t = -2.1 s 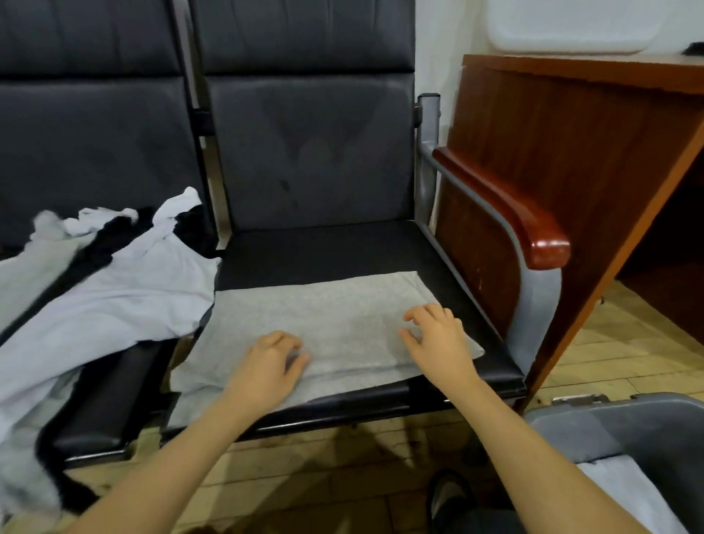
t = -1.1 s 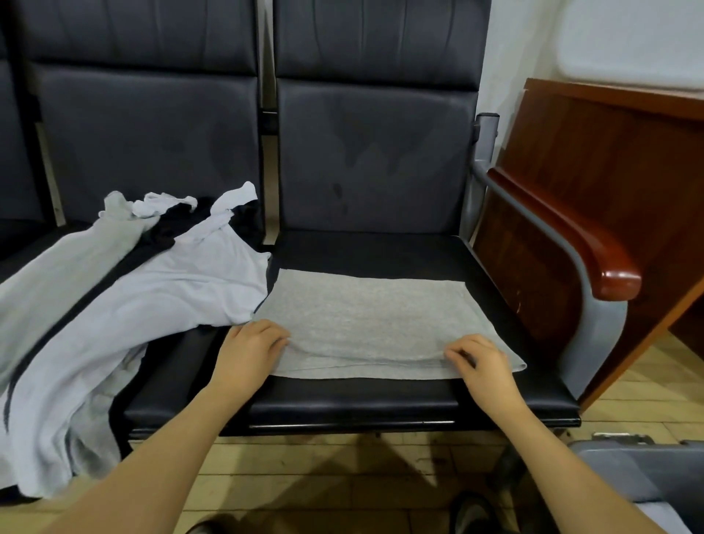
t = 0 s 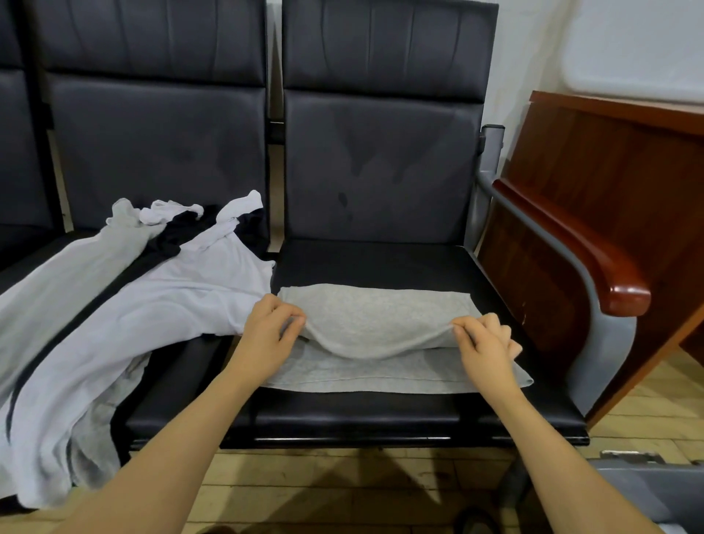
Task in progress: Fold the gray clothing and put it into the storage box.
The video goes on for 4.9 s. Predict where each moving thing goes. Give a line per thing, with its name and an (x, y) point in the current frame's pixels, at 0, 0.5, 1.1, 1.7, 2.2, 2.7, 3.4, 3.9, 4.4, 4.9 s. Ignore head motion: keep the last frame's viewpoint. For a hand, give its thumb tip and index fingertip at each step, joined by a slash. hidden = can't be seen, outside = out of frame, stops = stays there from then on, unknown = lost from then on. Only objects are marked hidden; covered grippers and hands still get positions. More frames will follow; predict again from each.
gray garment: (380, 336) (381, 345) (386, 359) (383, 350) (379, 353) (379, 353) (366, 352) (365, 362) (414, 374) (414, 368)
left hand: (299, 319)/(303, 320) (311, 356)/(301, 362) (310, 382)/(288, 400) (353, 384)/(348, 345) (348, 321)/(354, 299) (330, 311)/(314, 288) (281, 309)/(286, 290) (344, 299)/(351, 279) (437, 316)/(443, 300) (404, 321)/(408, 309)
right hand: (459, 327)/(449, 329) (470, 357)/(462, 357) (466, 394)/(464, 401) (433, 377)/(449, 345) (404, 328)/(404, 307) (401, 326)/(404, 305) (369, 336)/(373, 312) (389, 342)/(390, 322) (459, 344)/(448, 338) (435, 322)/(428, 309)

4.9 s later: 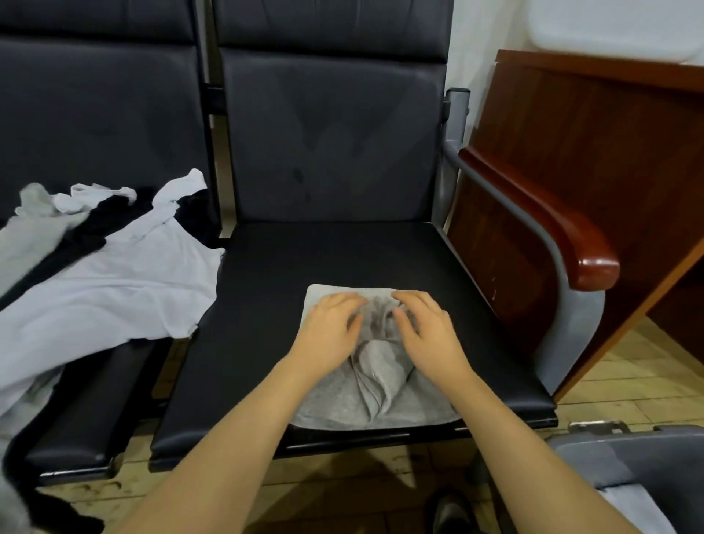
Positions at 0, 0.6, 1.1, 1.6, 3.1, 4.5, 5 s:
gray garment: (376, 359) (368, 358) (369, 356) (359, 351) (348, 341) (347, 358) (499, 358)
left hand: (363, 310)/(367, 296) (339, 296)/(341, 278) (348, 306)/(340, 279) (336, 309)/(325, 280) (313, 378)/(310, 337) (307, 310)/(315, 286) (481, 288)/(489, 253)
right hand: (396, 309)/(389, 294) (407, 297)/(414, 300) (426, 290)/(424, 296) (381, 298)/(384, 283) (383, 376)/(395, 335) (385, 324)/(377, 298) (578, 337)/(573, 296)

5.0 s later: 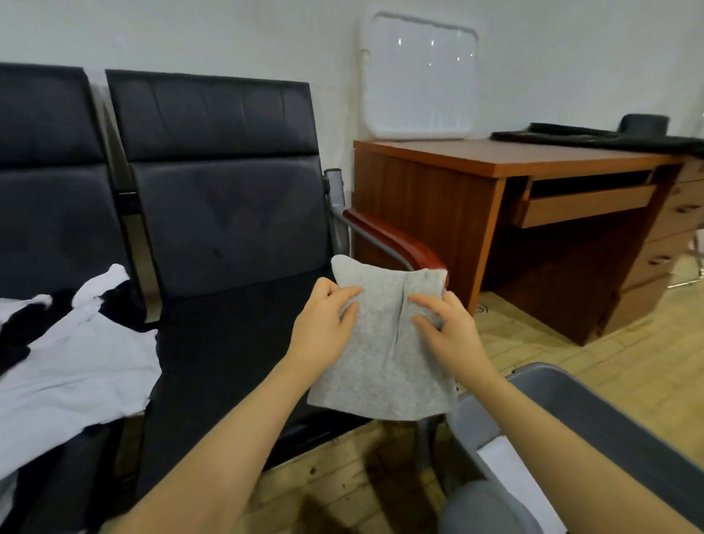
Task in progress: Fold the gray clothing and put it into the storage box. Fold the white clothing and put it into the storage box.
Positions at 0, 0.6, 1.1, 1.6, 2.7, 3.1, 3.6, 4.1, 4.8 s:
gray garment: (385, 341) (561, 423) outside outside hidden hidden hidden hidden hidden
white tank top: (72, 380) (72, 380) (72, 380) (72, 380) (72, 380) (72, 380) (27, 422) (15, 416) (80, 391)
left hand: (357, 298)/(358, 278) (543, 381)/(546, 368) (608, 512)/(618, 508) (606, 482)/(611, 467) (279, 355)/(276, 329) (18, 434)/(20, 413) outside outside outside
right hand: (416, 313)/(409, 292) (596, 424)/(591, 398) outside (644, 522)/(649, 504) (324, 334)/(319, 320) (92, 381)/(93, 368) (48, 441)/(53, 430) (19, 456)/(11, 432) (86, 328)/(47, 322)

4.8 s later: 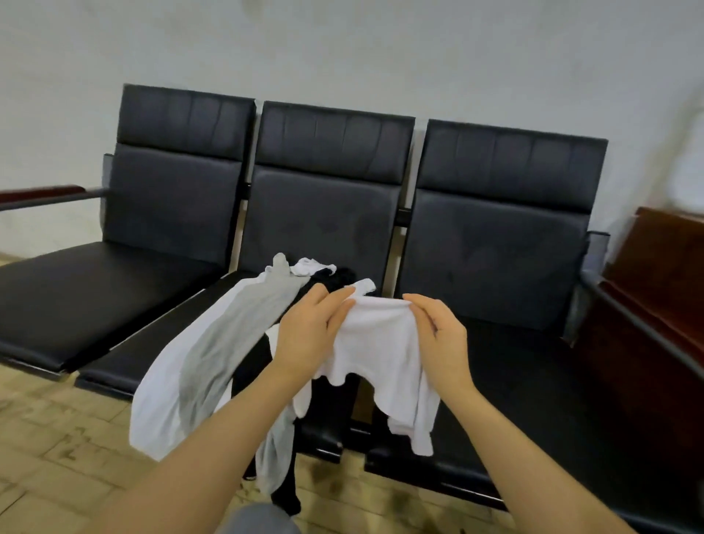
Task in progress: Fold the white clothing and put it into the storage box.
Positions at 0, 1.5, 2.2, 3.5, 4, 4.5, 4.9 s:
white tank top: (374, 347) (648, 394) (484, 401) (482, 421) (480, 421) (492, 423) (490, 415)
left hand: (346, 299)/(349, 288) (618, 195)/(632, 169) (452, 329)/(459, 311) (432, 416)/(425, 388) (429, 389)/(422, 376) (411, 401)/(411, 391) (414, 400)/(416, 399)
right hand: (415, 309)/(404, 296) outside (504, 317)/(504, 315) (497, 432)/(492, 409) (491, 404)/(484, 393) (427, 416)/(431, 410) (450, 404)/(448, 409)

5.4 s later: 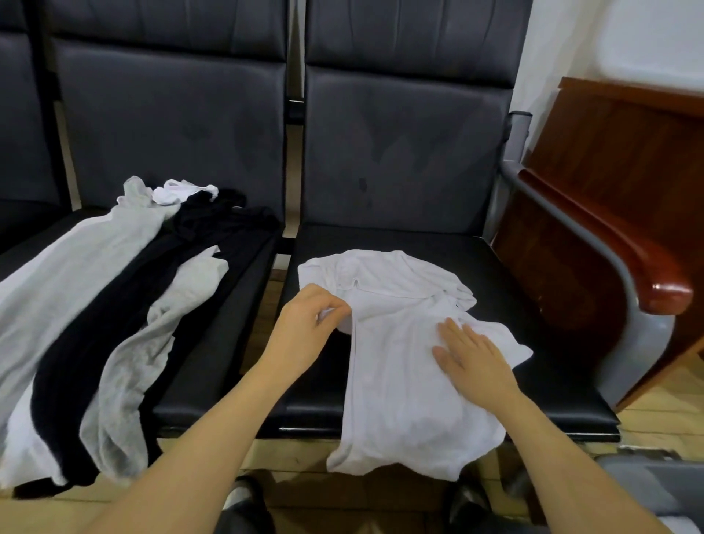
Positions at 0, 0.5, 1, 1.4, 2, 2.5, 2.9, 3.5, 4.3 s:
white tank top: (401, 352) (402, 357) (410, 349) (409, 348) (418, 348) (415, 354) (415, 357) (417, 355) (399, 386)
left hand: (340, 309)/(345, 310) (384, 299)/(396, 303) (486, 386)/(466, 354) (465, 367)/(458, 359) (488, 398)/(474, 360) (442, 376)/(440, 378) (451, 394)/(455, 398) (439, 379)/(451, 372) (349, 334)/(352, 327)
right hand: (434, 347)/(441, 321) (432, 330)/(421, 318) (484, 361)/(471, 349) (478, 356)/(471, 355) (502, 363)/(490, 356) (499, 372)/(487, 368) (513, 396)/(500, 386) (509, 380)/(501, 374) (480, 342)/(467, 334)

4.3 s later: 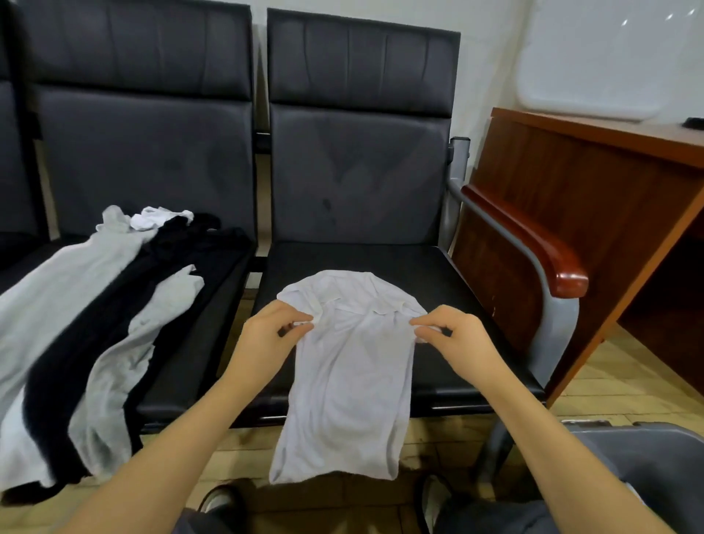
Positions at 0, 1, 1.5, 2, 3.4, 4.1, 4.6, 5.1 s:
white tank top: (352, 369) (374, 279) (393, 328) (378, 327) (357, 387) (356, 395) (357, 373) (360, 306)
left hand: (308, 327)/(310, 322) outside (207, 21)/(248, 22) (233, 151)/(223, 161) (280, 312)/(283, 316) (300, 326)/(301, 325) (298, 284)/(303, 285) (303, 207)/(305, 210)
right hand: (417, 327)/(408, 322) outside (628, 71)/(574, 84) (543, 174)/(542, 179) (427, 309)/(422, 312) (420, 327)/(412, 328) (409, 286)/(403, 282) (423, 217)/(418, 216)

